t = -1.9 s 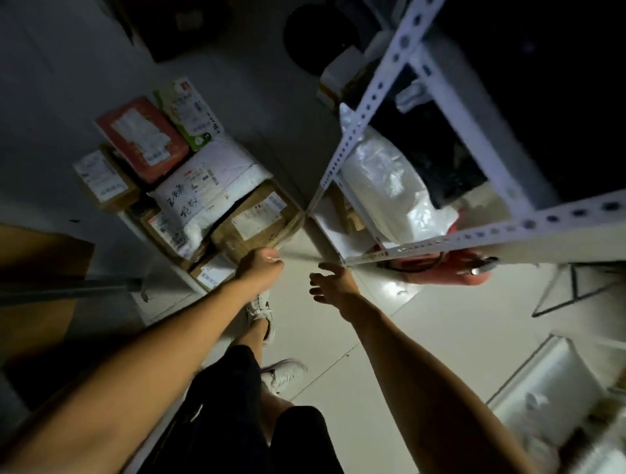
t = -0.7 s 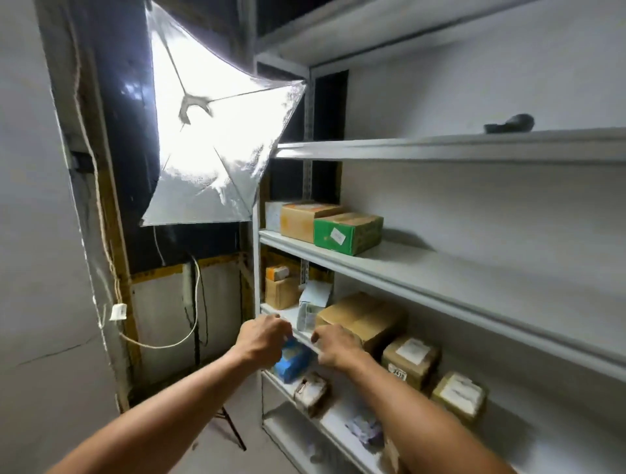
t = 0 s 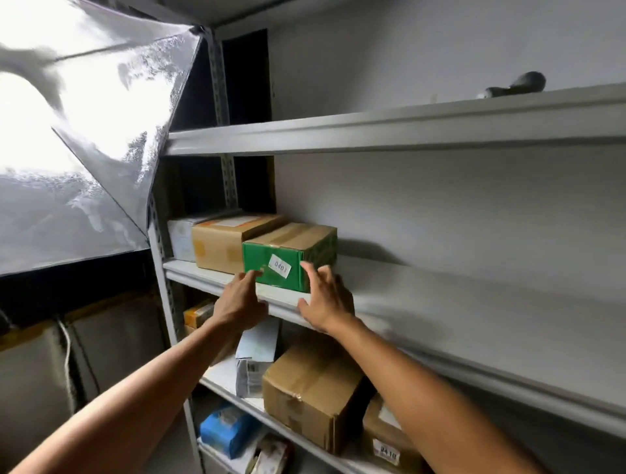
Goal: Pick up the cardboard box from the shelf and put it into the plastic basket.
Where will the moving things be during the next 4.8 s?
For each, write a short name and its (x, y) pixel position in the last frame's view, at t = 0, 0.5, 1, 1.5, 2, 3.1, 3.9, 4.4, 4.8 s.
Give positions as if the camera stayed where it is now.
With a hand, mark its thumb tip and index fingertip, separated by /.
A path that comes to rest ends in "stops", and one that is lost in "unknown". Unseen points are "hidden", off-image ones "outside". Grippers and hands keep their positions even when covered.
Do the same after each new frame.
green cardboard box: (291, 254) (292, 250) (271, 243) (224, 283) (156, 339) (142, 416) (138, 384) (166, 292) (255, 267)
left hand: (263, 304)/(261, 273) (258, 258)/(257, 256) (232, 261)/(238, 252) (179, 318)/(164, 253) (98, 351)/(92, 332) (114, 462)/(98, 445) (92, 426)/(85, 382) (101, 265)/(106, 241) (226, 217)/(233, 227)
right hand: (302, 298)/(303, 261) (285, 267)/(303, 250) (296, 272)/(309, 271) (261, 240)/(246, 266) (186, 326)/(187, 317) (148, 408)/(166, 350) (153, 360)/(169, 328) (190, 273)/(206, 261) (247, 280)/(286, 227)

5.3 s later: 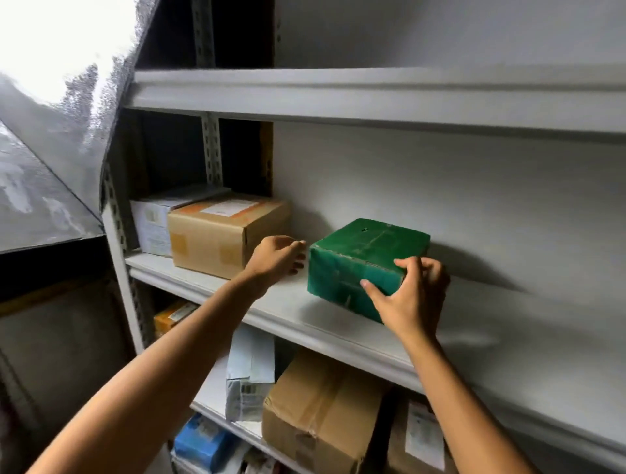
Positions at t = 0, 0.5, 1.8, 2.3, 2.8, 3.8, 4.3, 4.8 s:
brown cardboard box with orange print: (227, 234) (227, 234) (174, 264) (199, 374) outside outside outside outside
left hand: (302, 242)/(306, 249) (204, 261)/(175, 238) (146, 265)/(167, 265) (149, 449)/(110, 334) outside outside outside outside
right hand: (364, 284)/(396, 267) (250, 266)/(270, 236) (230, 262)/(261, 243) (255, 309)/(252, 289) (274, 427)/(241, 430) outside outside outside/(179, 473)

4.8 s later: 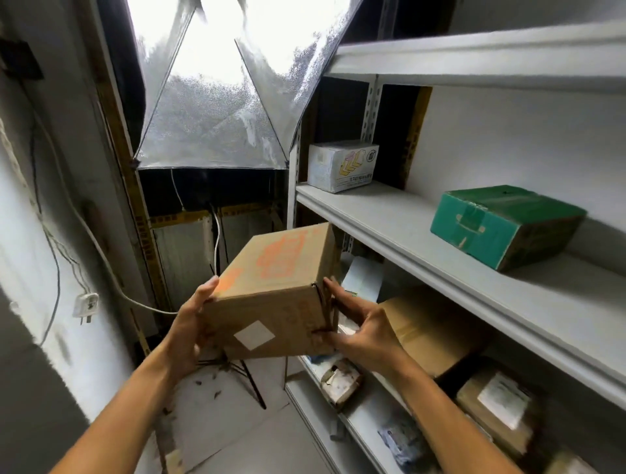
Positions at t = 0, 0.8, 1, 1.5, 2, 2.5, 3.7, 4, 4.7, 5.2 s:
brown cardboard box with orange print: (274, 291) (575, 241) outside outside outside hidden hidden hidden hidden hidden
white cardboard box: (342, 165) (342, 165) (342, 165) (342, 165) (342, 165) (342, 165) (347, 168) (332, 168) (304, 240) (273, 336)
left hand: (217, 278)/(233, 283) (466, 244)/(465, 245) (567, 276)/(549, 253) outside (492, 250)/(498, 245) (324, 192)/(327, 187) (327, 183)/(310, 148) (284, 157)/(298, 161) (294, 226)/(295, 224) (264, 350)/(258, 333)
right hand: (316, 337)/(325, 277) (558, 352)/outside outside outside (590, 260)/(601, 252) (349, 191)/(352, 182) (345, 154)/(361, 157) (334, 157)/(341, 155) (330, 230)/(321, 227) (315, 323)/(285, 315)

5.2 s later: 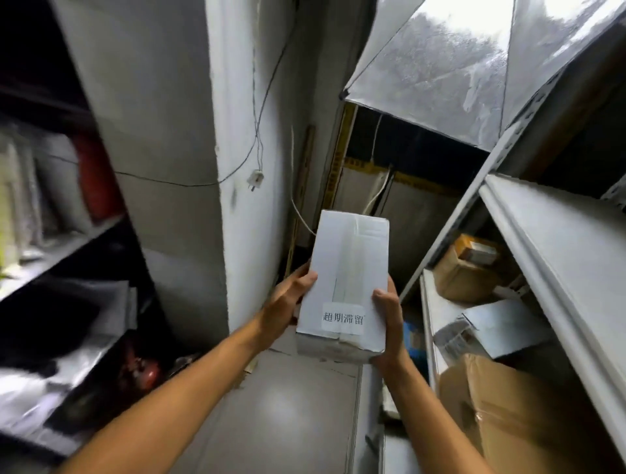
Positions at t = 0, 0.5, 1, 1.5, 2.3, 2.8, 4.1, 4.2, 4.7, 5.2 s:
white cardboard box: (344, 283) (133, 367) outside outside outside outside outside outside outside outside
left hand: (316, 276)/(328, 265) (56, 382)/(96, 351) outside unknown
right hand: (367, 285)/(358, 267) (144, 375)/(148, 338) unknown

